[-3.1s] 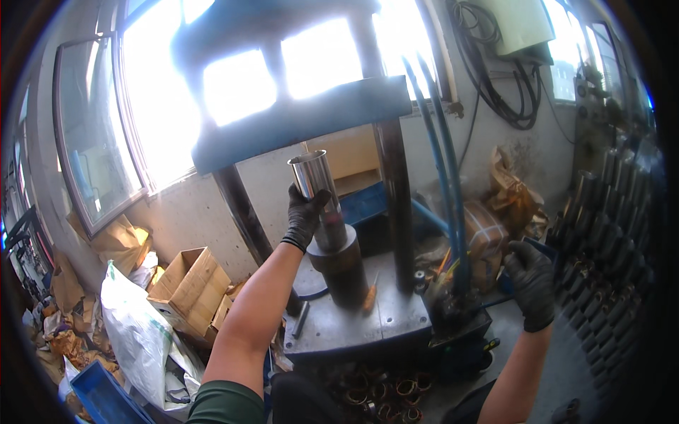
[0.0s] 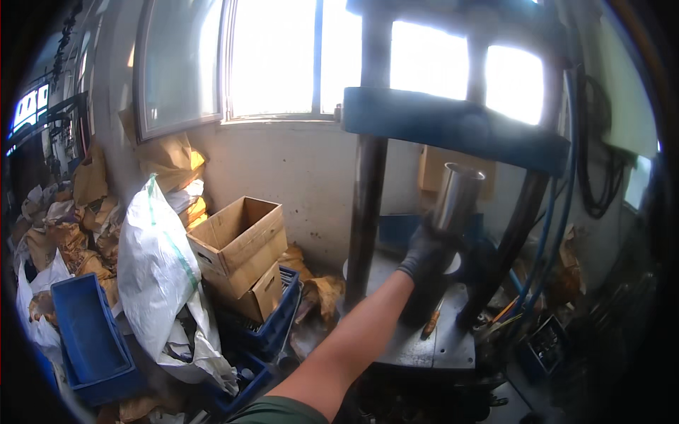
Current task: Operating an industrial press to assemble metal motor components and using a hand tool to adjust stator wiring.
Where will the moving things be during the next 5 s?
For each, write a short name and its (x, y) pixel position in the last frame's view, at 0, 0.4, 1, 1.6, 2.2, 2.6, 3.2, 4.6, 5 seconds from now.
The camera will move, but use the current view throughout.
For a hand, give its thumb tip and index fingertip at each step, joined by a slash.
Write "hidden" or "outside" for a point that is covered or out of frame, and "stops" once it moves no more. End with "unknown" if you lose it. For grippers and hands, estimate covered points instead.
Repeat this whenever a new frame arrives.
shiny steel motor housing: (456, 201) (461, 205) (456, 205) (453, 212) (456, 216) (452, 215) (449, 217) (449, 228) (448, 229)
blue press lever with chrome knob: hidden (512, 406) (512, 404) (513, 404) (534, 386) (531, 373) (513, 403) (515, 403) (518, 397)
left hand: (448, 238)/(437, 220) (465, 234)/(459, 218) (446, 217)/(451, 215) (457, 228)/(453, 216) (463, 229)/(459, 218) (457, 233)/(452, 219) (457, 239)/(439, 215) (460, 240)/(440, 220) (460, 243)/(438, 223)
right hand: outside/(528, 422) outside outside outside (567, 385)/(568, 379) (568, 356)/(570, 344) outside outside outside

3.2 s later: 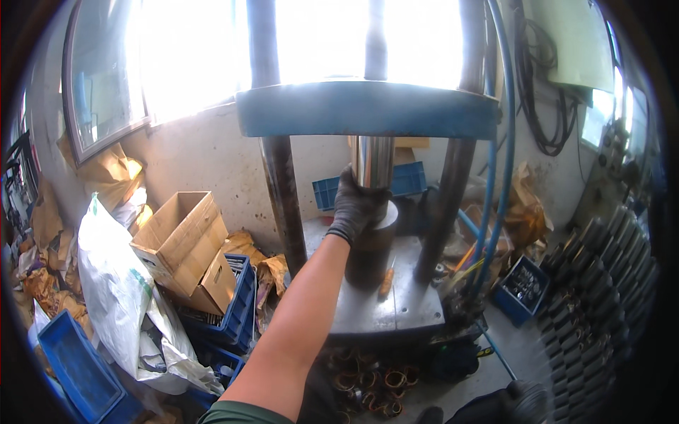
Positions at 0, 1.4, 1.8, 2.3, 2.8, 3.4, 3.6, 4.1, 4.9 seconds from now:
shiny steel motor housing: (372, 169) (373, 180) stops
left hand: (386, 190)/(362, 169) (388, 190)/(364, 174) (389, 194)/(362, 177) (390, 194)/(364, 180) stops
right hand: (501, 394)/(511, 396) (507, 399)/(509, 393) (514, 386)/(515, 377) (513, 399)/(509, 391) (513, 394)/(511, 388) (520, 383)/(518, 376) (518, 395)/(513, 391) (520, 387)/(516, 383) (524, 386)/(515, 386)

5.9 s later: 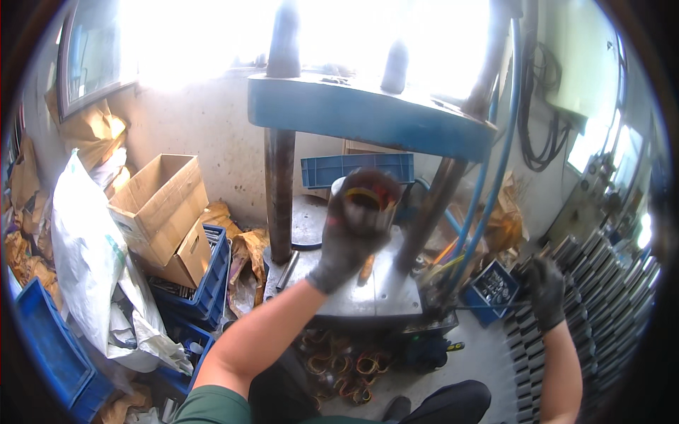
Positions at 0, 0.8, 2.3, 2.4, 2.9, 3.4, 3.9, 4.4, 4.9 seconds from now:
shiny steel motor housing: (368, 201) (342, 278) (355, 294) (358, 300) (402, 336) (480, 382) (477, 418) outside outside
blue press lever with chrome knob: (490, 306) (491, 338) stops
left hand: (388, 230)/(359, 188) (331, 252)/(314, 253) (346, 248)/(344, 245) (363, 259)/(363, 254) (416, 335)/(424, 323) (364, 298)/(367, 284) (340, 287)/(343, 275) (330, 330)/(334, 327) (344, 296)/(334, 297)
right hand: (530, 270)/(536, 260) (336, 301)/(356, 276) (371, 199)/(388, 183) (383, 231)/(396, 216) (414, 354)/(407, 349) (460, 394)/(463, 395) outside outside outside

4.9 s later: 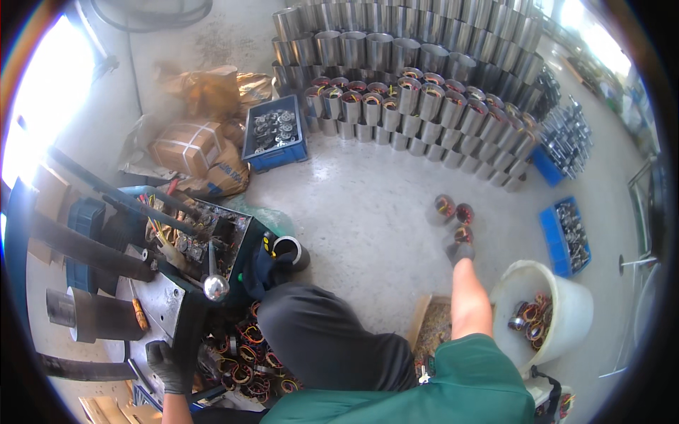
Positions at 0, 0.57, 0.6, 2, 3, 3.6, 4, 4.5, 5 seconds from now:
shiny steel motor housing: (459, 238) (429, 256) (429, 256) (429, 256) (429, 256) (429, 256) (429, 256) (429, 256) hidden
stator with red, yellow and blue wires: hidden hidden hidden (238, 341) (149, 340) (148, 334) (159, 338) (159, 341) (141, 356)
left hand: (165, 344)/(166, 351) (158, 341)/(159, 341) (162, 333)/(163, 332) (170, 324)/(169, 324) (166, 343)/(133, 324) (168, 344)/(126, 334) (167, 355)/(143, 318) (181, 359)/(140, 319) (166, 373)/(119, 337)
right hand: (460, 238)/(457, 237) (418, 236)/(411, 239) (412, 237)/(407, 239) (235, 344)/(232, 330) (133, 330)/(138, 324) (141, 321)/(143, 323) (154, 334)/(147, 319) (159, 340)/(146, 331) (178, 344)/(175, 337)

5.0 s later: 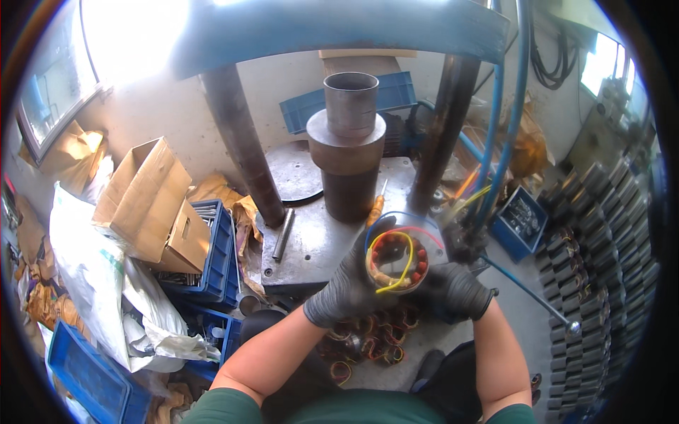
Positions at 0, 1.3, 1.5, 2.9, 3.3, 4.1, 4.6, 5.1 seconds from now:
stator with red, yellow and blue wires: (397, 262) (399, 268) (397, 263) (375, 240) (387, 255) (391, 261) (374, 250) (376, 249)
left hand: (404, 302)/(391, 219) (402, 294)/(399, 224) (401, 285)/(393, 223) (339, 220)/(387, 226) (354, 229)/(399, 238) (366, 233)/(403, 250) (353, 227)/(390, 239) (351, 227)/(383, 236)
right hand: (418, 288)/(413, 278) (413, 283)/(425, 242) (402, 284)/(413, 237) (446, 248)/(439, 243) (428, 252)/(431, 246) (429, 246)/(429, 244) (412, 272)/(410, 260) (433, 257)/(432, 248)

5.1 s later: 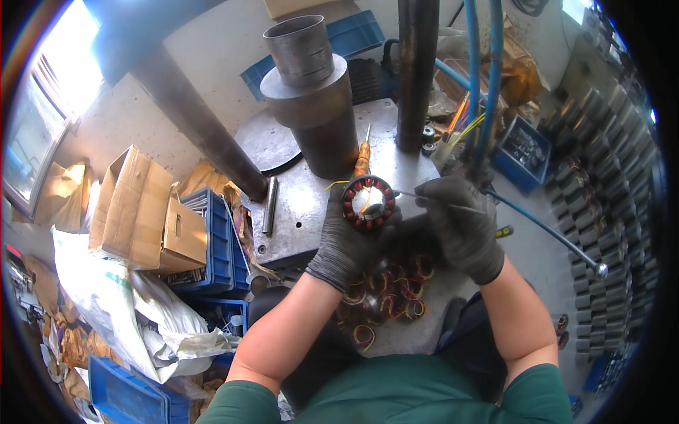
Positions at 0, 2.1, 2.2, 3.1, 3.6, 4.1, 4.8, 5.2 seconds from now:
stator with red, yellow and blue wires: (368, 202) (387, 202) (401, 215) (407, 217) (412, 212) (405, 216) (412, 218) (411, 222)
left hand: (336, 184)/(374, 187) (405, 228)/(373, 167) (414, 240)/(388, 176) (395, 222)/(410, 204) (405, 214)/(387, 184) (403, 216)/(387, 192) (407, 211)/(400, 186) (408, 223)/(397, 197)
right hand: (429, 203)/(426, 193) (432, 188)/(392, 183) (408, 227)/(391, 194) (411, 218)/(404, 185) (417, 221)/(409, 187) (404, 235)/(404, 188) (417, 218)/(406, 194) (404, 231)/(402, 201)

